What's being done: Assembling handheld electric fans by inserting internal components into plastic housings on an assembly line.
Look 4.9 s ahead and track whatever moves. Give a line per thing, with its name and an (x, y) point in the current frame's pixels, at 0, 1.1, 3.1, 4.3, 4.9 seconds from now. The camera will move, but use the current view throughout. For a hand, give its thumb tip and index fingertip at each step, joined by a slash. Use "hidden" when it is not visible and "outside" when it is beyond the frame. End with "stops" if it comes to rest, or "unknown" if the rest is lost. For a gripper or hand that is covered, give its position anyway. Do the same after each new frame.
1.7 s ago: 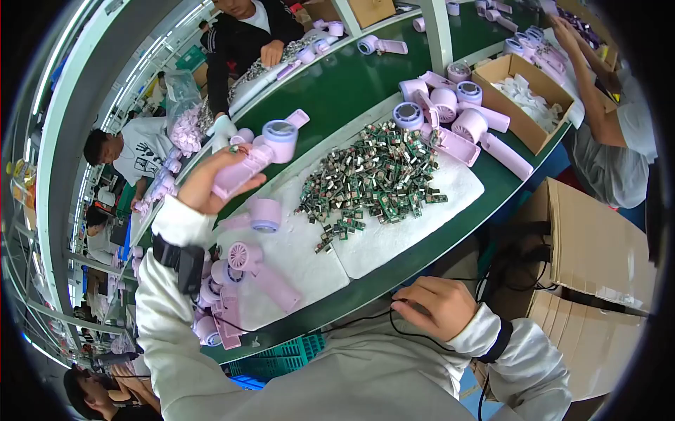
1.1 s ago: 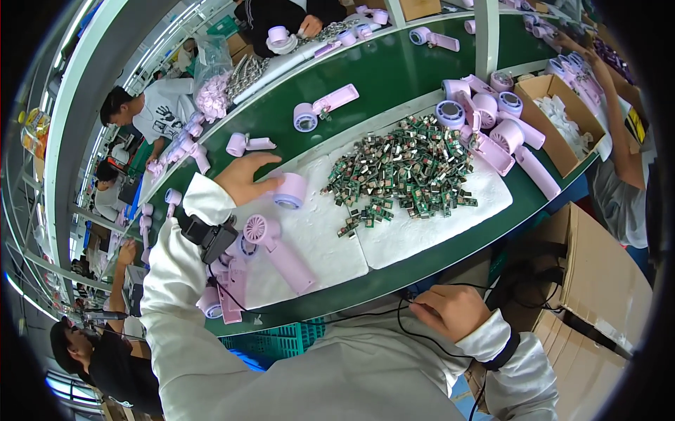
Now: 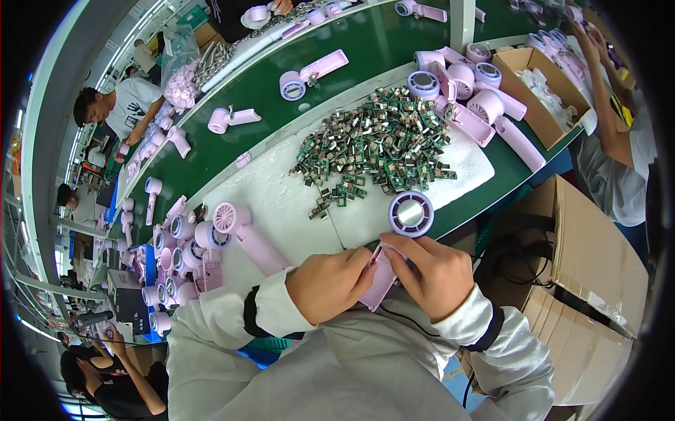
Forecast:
pink handheld fan housing: (393, 247) (404, 247) (415, 245) (410, 253) (411, 246)
small green circuit board: hidden (358, 190) (381, 250) (385, 261) (390, 261)
left hand: (376, 275)/(369, 264) (351, 197)/(353, 179) (371, 258)/(379, 238) (370, 260)/(383, 246) (382, 262)/(392, 248)
right hand: (395, 258)/(393, 238) (385, 256)/(388, 246) (403, 259)/(403, 250) (401, 278)/(388, 261) (405, 285)/(396, 271)

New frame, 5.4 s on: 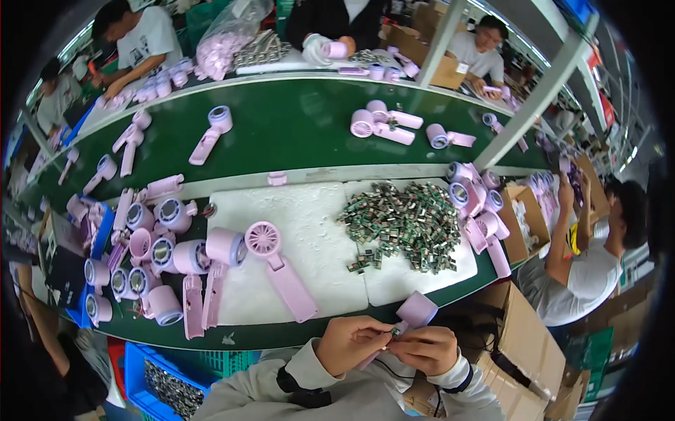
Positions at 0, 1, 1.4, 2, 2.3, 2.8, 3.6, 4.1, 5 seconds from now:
pink handheld fan housing: (406, 321) (350, 324) (354, 322) (359, 317) (412, 186) hidden hidden hidden hidden
pink handheld fan housing: (212, 133) (212, 133) (212, 133) (212, 133) (212, 133) (212, 133) (316, 260) (302, 276) (297, 272)
small green circuit board: (395, 332) (346, 330) (352, 330) (359, 318) (411, 158) hidden hidden hidden hidden
small green circuit board: hidden hidden hidden hidden hidden hidden (303, 296) (278, 312) (282, 296)
left hand: (383, 339)/(391, 329) (334, 341)/(338, 324) (344, 342)/(345, 322) (341, 332)/(343, 310) (349, 281)/(348, 255) (376, 277)/(375, 267) (304, 307)/(302, 295) (279, 320)/(275, 304) (282, 307)/(275, 286)
right hand: (396, 353)/(393, 347) (362, 336)/(361, 315) (367, 338)/(368, 315) (379, 321)/(379, 303) (421, 157)/(417, 139) (278, 130)/(290, 136) (351, 295)/(354, 295) (318, 298)/(305, 286) (307, 292)/(299, 283)

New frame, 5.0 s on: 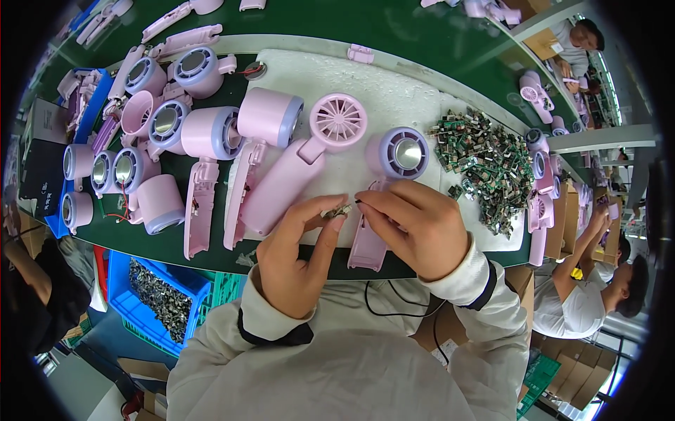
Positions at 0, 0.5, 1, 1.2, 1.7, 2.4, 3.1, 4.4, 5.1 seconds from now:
pink handheld fan housing: (384, 189) (382, 205) (380, 208) (380, 207) (386, 228) (378, 209) (381, 198) stops
small green circuit board: (337, 212) (354, 222) (349, 224) (348, 224) (362, 251) (346, 227) (341, 218) (345, 215) (352, 218)
left hand: (332, 226)/(331, 196) (335, 234)/(344, 212) (332, 239)/(341, 217) (331, 238)/(341, 216) (345, 262)/(360, 240) (335, 241)/(342, 212) (332, 232)/(332, 200) (337, 226)/(341, 201) (340, 230)/(347, 201)
right hand: (371, 214)/(366, 200) (372, 237)/(369, 221) (371, 239)/(370, 224) (372, 238)/(370, 223) (378, 255)/(379, 240) (382, 262)/(361, 249) (376, 260)/(357, 241) (369, 230)/(365, 215) (378, 222)/(376, 209)

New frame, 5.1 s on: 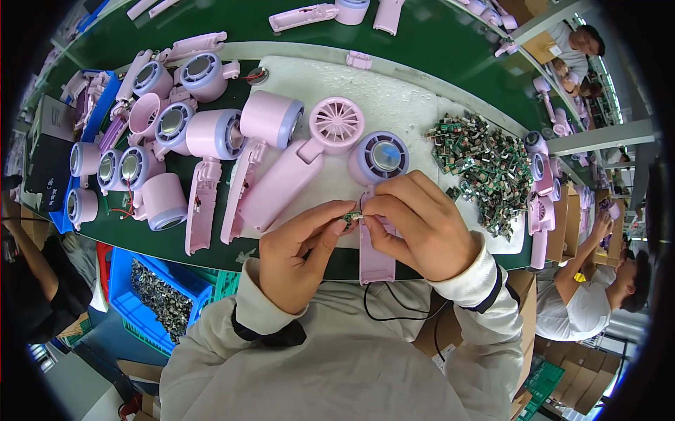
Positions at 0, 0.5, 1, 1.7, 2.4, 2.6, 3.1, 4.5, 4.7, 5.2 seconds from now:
pink handheld fan housing: (377, 195) (378, 195) (383, 194) (476, 50) (526, 88) stops
pink handheld fan housing: (324, 14) (324, 14) (324, 14) (324, 14) (412, 31) (416, 40) (407, 204) (398, 217) (398, 219) (394, 227)
small green circuit board: (351, 218) (354, 215) (365, 206) hidden hidden hidden hidden hidden hidden hidden
small green circuit board: hidden hidden hidden hidden (358, 214) (352, 215) (353, 228) (361, 221) (364, 226) (368, 247)
left hand: (339, 230)/(346, 201) (342, 232)/(351, 207) (347, 230)/(357, 200) (411, 265)/(427, 238) (358, 231)/(360, 208) (348, 234)/(357, 213) (340, 244)/(352, 224) (347, 233)/(355, 201) (350, 236)/(362, 210) (351, 255)/(372, 234)
right hand: (377, 222)/(374, 208) (375, 223)/(376, 209) (387, 211)/(390, 197) (495, 52)/(492, 52) (397, 33)/(427, 18) (411, 61)/(425, 47) (407, 213)/(428, 170) (379, 230)/(376, 223) (381, 232)/(378, 224) (380, 253)/(387, 237)

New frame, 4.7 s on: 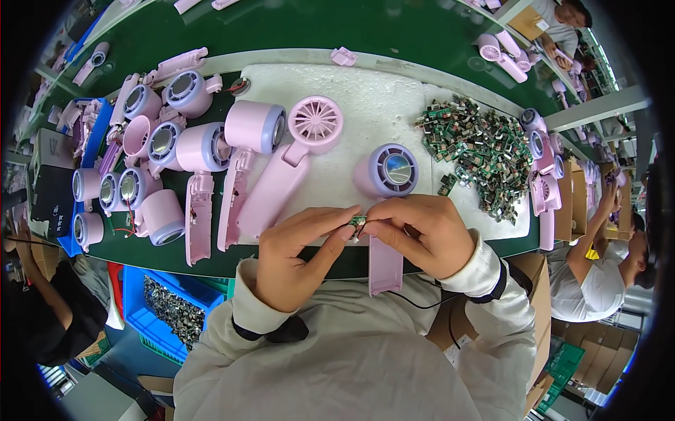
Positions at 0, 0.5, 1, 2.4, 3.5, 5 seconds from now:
pink handheld fan housing: (386, 214) (384, 223) (383, 221) (374, 206) (466, 19) (466, 19)
pink handheld fan housing: (226, 3) hidden hidden hidden outside (381, 183)
small green circuit board: (358, 224) (364, 245) (362, 240) (361, 225) hidden hidden
small green circuit board: hidden hidden hidden hidden (395, 195) (349, 229)
left hand: (345, 235)/(354, 208) (347, 254)/(365, 231) (346, 252)/(364, 230) (346, 241)/(354, 216) (396, 227)/(407, 192) (348, 243)/(346, 216)
right hand: (375, 228)/(371, 221) (377, 249)/(382, 233) (375, 245)/(380, 228) (375, 236)/(375, 224) outside/(348, 6) (369, 207)/(361, 191)

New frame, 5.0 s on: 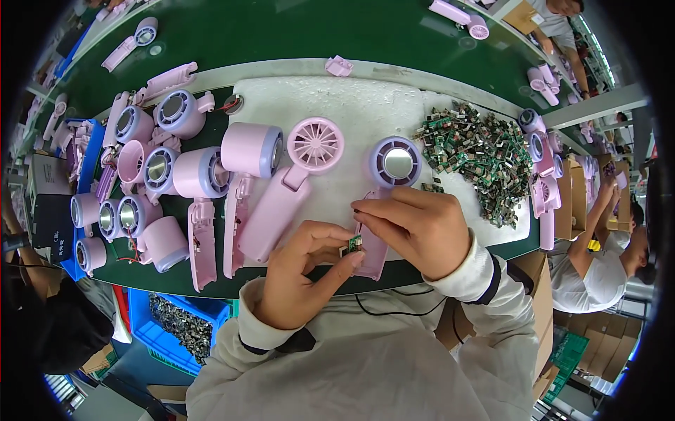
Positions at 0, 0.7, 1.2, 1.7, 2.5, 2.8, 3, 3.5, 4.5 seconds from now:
pink handheld fan housing: (383, 197) (383, 218) (391, 227) (384, 214) (379, 214) (380, 214) (383, 215) (379, 214) (434, 138)
small green circuit board: (352, 245) (353, 233) (371, 253) (365, 233) (351, 230) (356, 229) (360, 232) (361, 234) (419, 102)
left hand: (352, 258)/(349, 232) (336, 244)/(344, 219) (352, 263)/(367, 243) (352, 258)/(366, 235) (343, 247)/(348, 218) (344, 246)/(349, 217) (345, 247)/(351, 221) (347, 251)/(355, 228) (387, 228)/(378, 180)
right hand: (372, 222)/(363, 208) (372, 243)/(369, 230) (385, 262)/(381, 247) (376, 247)/(375, 232) (379, 243)/(372, 228) (380, 234)/(372, 212) (383, 237)/(373, 211) (374, 251)/(383, 249) (438, 118)/(426, 89)

